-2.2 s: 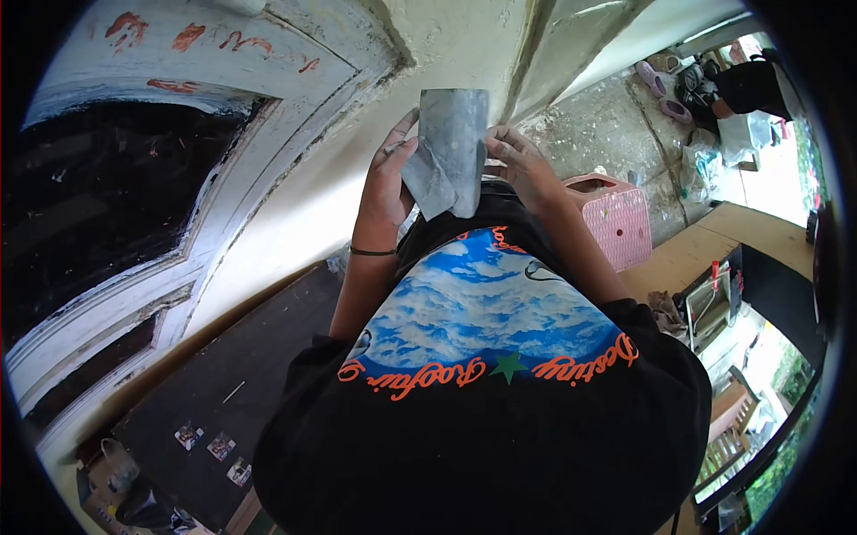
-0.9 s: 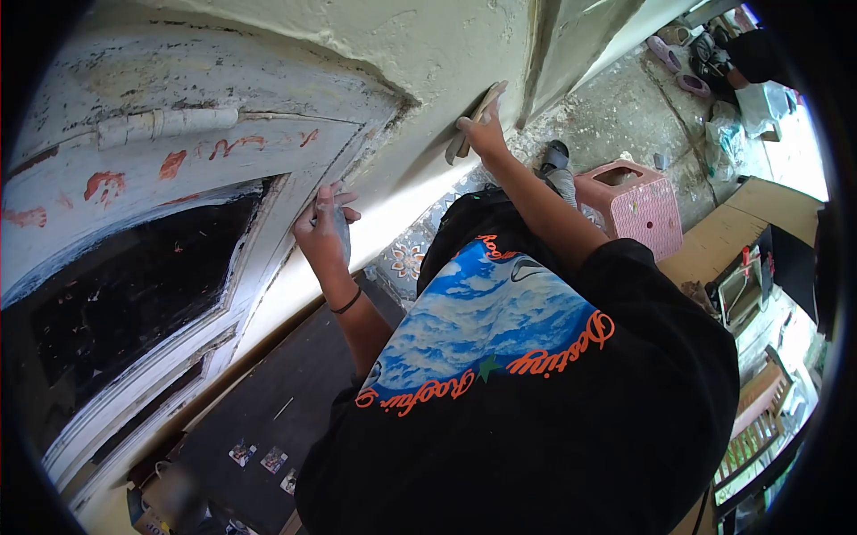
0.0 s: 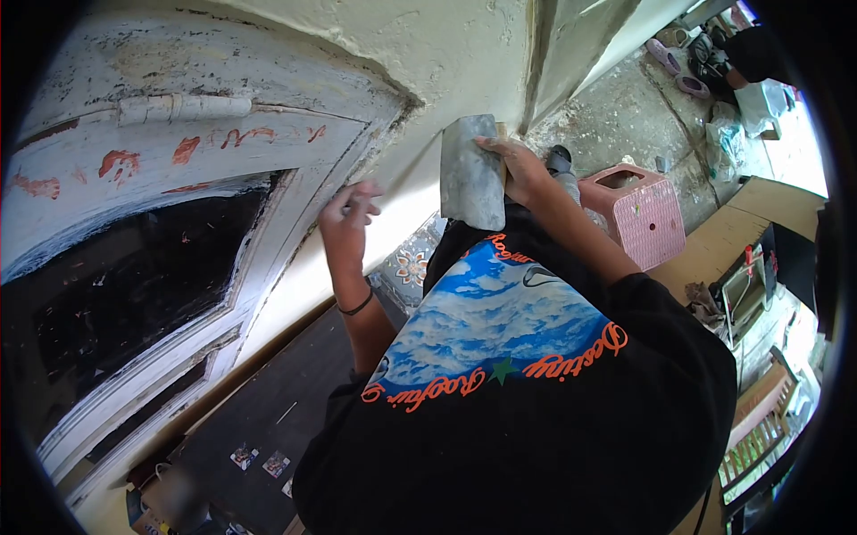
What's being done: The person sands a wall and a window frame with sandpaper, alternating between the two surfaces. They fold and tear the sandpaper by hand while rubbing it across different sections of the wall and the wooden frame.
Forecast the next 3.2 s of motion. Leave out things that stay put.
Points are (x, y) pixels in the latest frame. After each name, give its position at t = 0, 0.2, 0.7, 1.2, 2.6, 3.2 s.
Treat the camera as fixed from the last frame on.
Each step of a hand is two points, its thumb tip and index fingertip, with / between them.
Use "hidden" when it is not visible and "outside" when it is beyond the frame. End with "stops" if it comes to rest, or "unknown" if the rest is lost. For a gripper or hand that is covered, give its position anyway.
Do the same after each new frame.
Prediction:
large gray sandpaper sheet: (473, 171) (469, 177) (499, 174) (492, 169) outside outside
small gray sandpaper piece: hidden hidden hidden (454, 187) (148, 308) hidden
left hand: (370, 182)/(372, 182) (450, 168)/(431, 149) (494, 165)/(484, 150) (487, 167)/(450, 139) (112, 368)/(98, 408) unknown
right hand: (481, 139)/(471, 141) (476, 141)/(461, 142) (492, 144)/(467, 138) (486, 141)/(474, 146) (401, 14)/outside outside

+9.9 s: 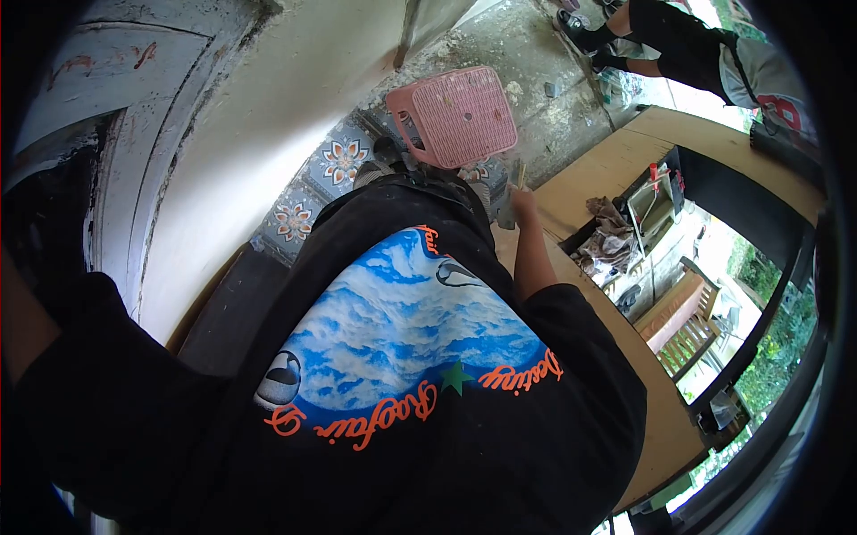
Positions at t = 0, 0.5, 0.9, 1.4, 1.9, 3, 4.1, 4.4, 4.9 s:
large gray sandpaper sheet: hidden (513, 204) (589, 158) (638, 126) outside hidden hidden hidden hidden

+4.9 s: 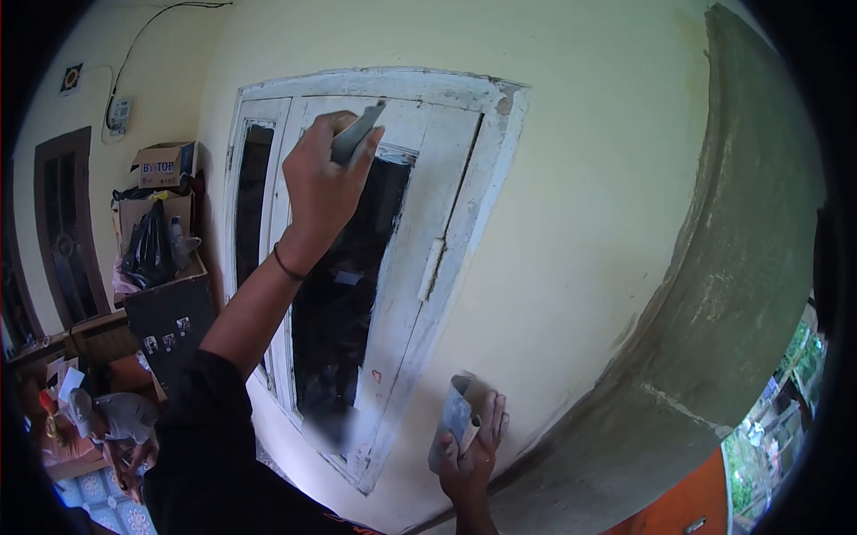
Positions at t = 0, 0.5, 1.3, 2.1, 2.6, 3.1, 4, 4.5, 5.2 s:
large gray sandpaper sheet: (457, 421) (580, 54) (604, 85) (602, 105) hidden hidden (525, 274) (538, 240) (528, 254)
small gray sandpaper piece: (356, 132) (473, 38) hidden (446, 106) hidden hidden (428, 95) (425, 91) (419, 96)
left hand: (376, 136)/(348, 110) (459, 52)/(470, 18) (482, 66)/(482, 34) (451, 103)/(448, 82) (445, 111)/(444, 94) (436, 106)/(436, 111) (442, 109)/(433, 92) (440, 108)/(433, 91) (433, 107)/(436, 94)
right hand: (446, 436)/(467, 410) (581, 136)/(570, 68) (583, 103)/(589, 83) (578, 98)/(595, 88) (595, 89)/(601, 97) (560, 195)/(569, 174) (518, 300)/(537, 267) (515, 284)/(538, 250) (516, 295)/(542, 243)

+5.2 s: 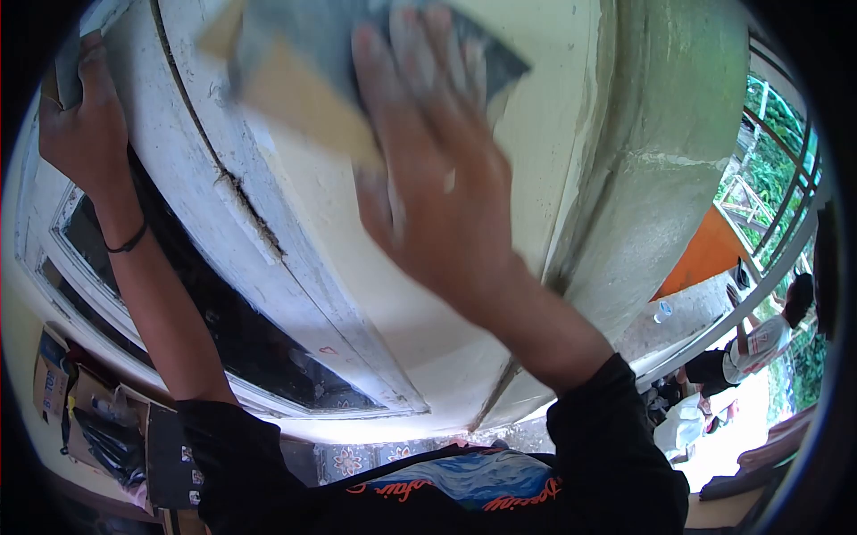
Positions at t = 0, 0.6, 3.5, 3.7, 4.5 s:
large gray sandpaper sheet: (355, 74) (442, 14) hidden (452, 402) (421, 395)
right hand: (388, 153)/(366, 33) (409, 109)/(394, 7) unknown

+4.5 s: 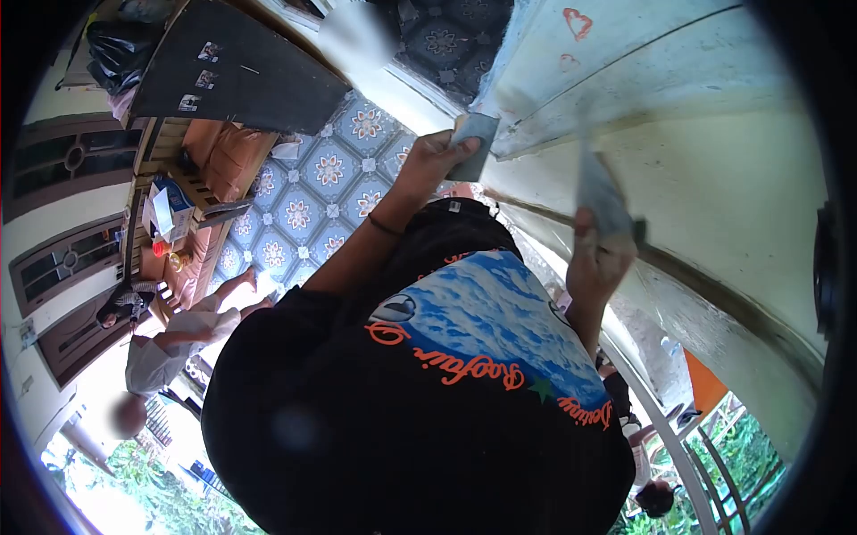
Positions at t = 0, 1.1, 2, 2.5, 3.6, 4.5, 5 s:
large gray sandpaper sheet: (603, 201) (607, 195) (600, 298) (613, 311) (612, 268) (775, 265) hidden
small gray sandpaper piece: (471, 144) (527, 158) hidden hidden hidden hidden hidden
left hand: (474, 141)/(478, 145) (530, 154)/(526, 144) (611, 285)/(607, 274) (618, 308)/(613, 287) (644, 246)/(642, 204) unknown
right hand: (585, 207)/(587, 182) (603, 224)/(621, 218) (617, 324)/(614, 298) (615, 338)/(616, 319) (628, 278)/(604, 226) (736, 238)/(797, 282) unknown

